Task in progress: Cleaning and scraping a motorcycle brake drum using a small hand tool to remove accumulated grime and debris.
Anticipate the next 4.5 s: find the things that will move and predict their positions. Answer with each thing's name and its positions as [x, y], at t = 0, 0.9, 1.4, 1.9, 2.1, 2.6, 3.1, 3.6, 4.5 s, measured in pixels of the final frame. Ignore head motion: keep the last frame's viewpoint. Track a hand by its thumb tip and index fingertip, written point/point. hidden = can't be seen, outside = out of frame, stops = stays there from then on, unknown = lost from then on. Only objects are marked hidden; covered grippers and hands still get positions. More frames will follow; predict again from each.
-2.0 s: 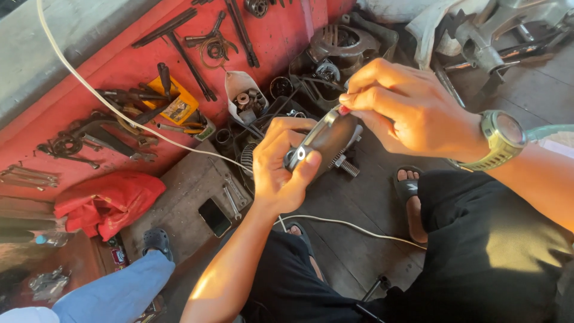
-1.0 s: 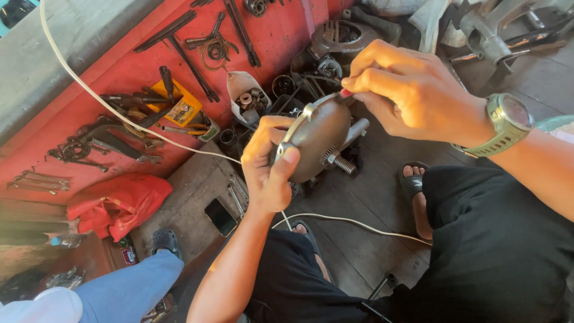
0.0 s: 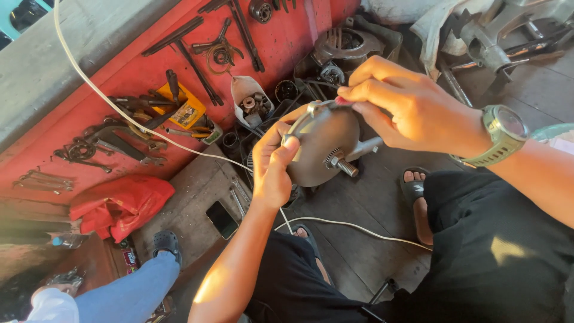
round silver metal housing with shaft: [323, 145] [311, 136] [294, 131] stops
red utility knife: [348, 101] [369, 103] [365, 106] [362, 111] [362, 120] [362, 113] [362, 116] [360, 105] [362, 115]
left hand: [292, 140]/[296, 153] [268, 134]/[276, 137] [247, 133]/[263, 127] [245, 132]/[268, 116] [240, 132]/[263, 117] [241, 132]/[267, 110] [242, 130]/[269, 110] [245, 130]/[271, 112] [242, 131]/[266, 110]
right hand: [355, 102]/[342, 95] [361, 103]/[361, 98] [361, 112]/[352, 107] [371, 108]/[354, 114] [365, 118]/[353, 117] [364, 114]/[352, 113] [367, 109]/[356, 113] [363, 105]/[353, 102] [366, 112]/[358, 111]

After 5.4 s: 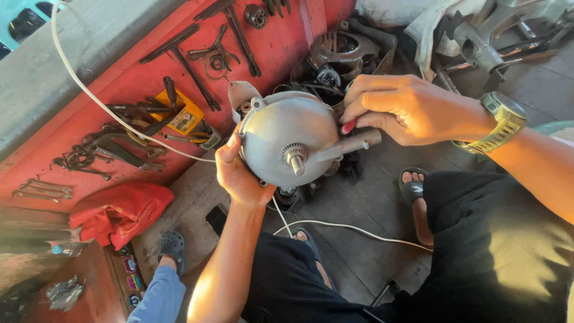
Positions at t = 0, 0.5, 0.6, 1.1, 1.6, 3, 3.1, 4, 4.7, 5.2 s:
round silver metal housing with shaft: [289, 140] [302, 143] [295, 139] [312, 147] [321, 149] [320, 149] [321, 149] [307, 145] [306, 151] [303, 145]
red utility knife: [353, 124] [360, 118] [359, 128] [361, 115] [367, 111] [365, 110] [366, 110] [364, 121] [353, 117] [364, 125]
left hand: [234, 139]/[259, 116] [247, 138]/[271, 126] [242, 137]/[268, 113] [260, 141]/[277, 145] [272, 142]/[288, 138] [273, 145]/[283, 149] [273, 146]/[283, 150] [259, 144]/[276, 145] [263, 147]/[287, 137] [256, 143]/[277, 139]
right hand: [357, 118]/[344, 121] [362, 118]/[353, 118] [362, 123]/[351, 123] [363, 118]/[360, 114] [369, 111]/[361, 109] [369, 107]/[362, 106] [369, 109]/[363, 108] [368, 120]/[366, 117] [355, 116]/[352, 111] [368, 120]/[362, 118]

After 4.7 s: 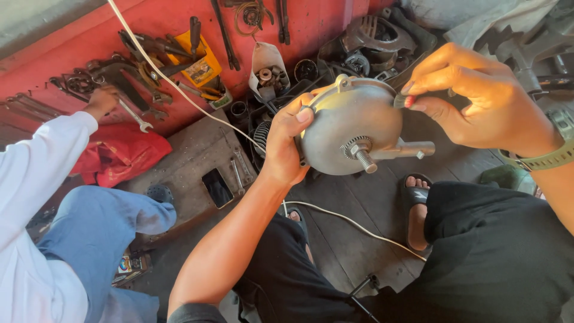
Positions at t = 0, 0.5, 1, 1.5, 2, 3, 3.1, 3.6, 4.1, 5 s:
round silver metal housing with shaft: [351, 127] [349, 119] [354, 120] [356, 121] [361, 119] [362, 126] [360, 123] [358, 124] [363, 129] [356, 123]
red utility knife: [410, 101] [416, 113] [421, 110] [421, 107] [429, 103] [422, 103] [422, 106] [420, 100] [421, 97] [417, 99]
left hand: [308, 111]/[331, 108] [301, 105]/[320, 107] [309, 106]/[318, 115] [310, 108]/[328, 110] [315, 105]/[320, 117] [317, 110]/[324, 119] [313, 108]/[324, 116] [309, 111]/[318, 120] [318, 115]/[323, 123] [310, 110]/[321, 113]
right hand: [411, 101]/[412, 95] [422, 110]/[418, 105] [425, 107]/[421, 99] [424, 105]/[423, 99] [432, 100]/[428, 95] [426, 104]/[423, 98] [427, 107]/[419, 101] [425, 101]/[420, 94] [429, 95]/[420, 93] [424, 97]/[415, 92]

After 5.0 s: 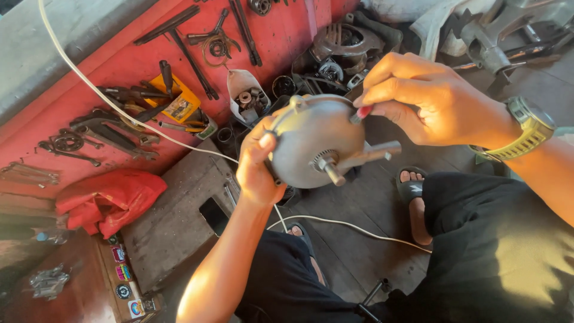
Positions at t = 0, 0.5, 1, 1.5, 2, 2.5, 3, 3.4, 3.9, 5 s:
round silver metal housing with shaft: [317, 142] [319, 144] [324, 144] [324, 147] [325, 148] [324, 145] [337, 144] [355, 123] [372, 108] [365, 113]
red utility knife: [365, 111] [363, 109] [373, 101] [376, 104] [376, 106] [375, 102] [366, 104] [380, 89] [406, 76] [407, 75]
left hand: [268, 139]/[283, 137] [274, 142]/[285, 144] [285, 150]/[284, 156] [288, 156]/[285, 159] [292, 160]/[285, 161] [294, 157]/[289, 162] [321, 152]/[311, 161] [345, 134]/[333, 142] [365, 127]/[356, 131] [367, 129]/[351, 133]
right hand: [371, 108]/[361, 105] [369, 106]/[359, 104] [371, 105]/[362, 101] [371, 109]/[363, 104] [376, 110]/[363, 105] [373, 108]/[364, 102] [372, 104]/[359, 97] [390, 81]/[374, 77] [412, 74]/[396, 75] [392, 90]/[375, 85]

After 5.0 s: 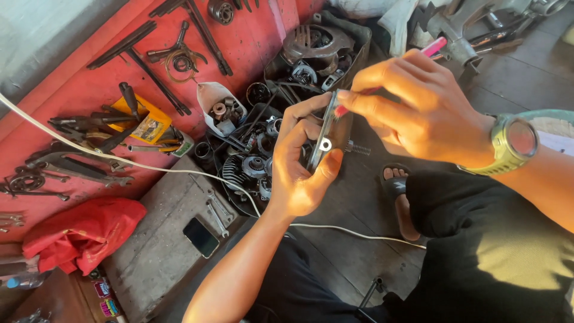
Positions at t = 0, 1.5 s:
red utility knife: [372, 88] [368, 101]
left hand: [336, 152]/[323, 153] [319, 148]/[320, 149]
right hand: [359, 105]/[341, 101] [348, 112]/[336, 107]

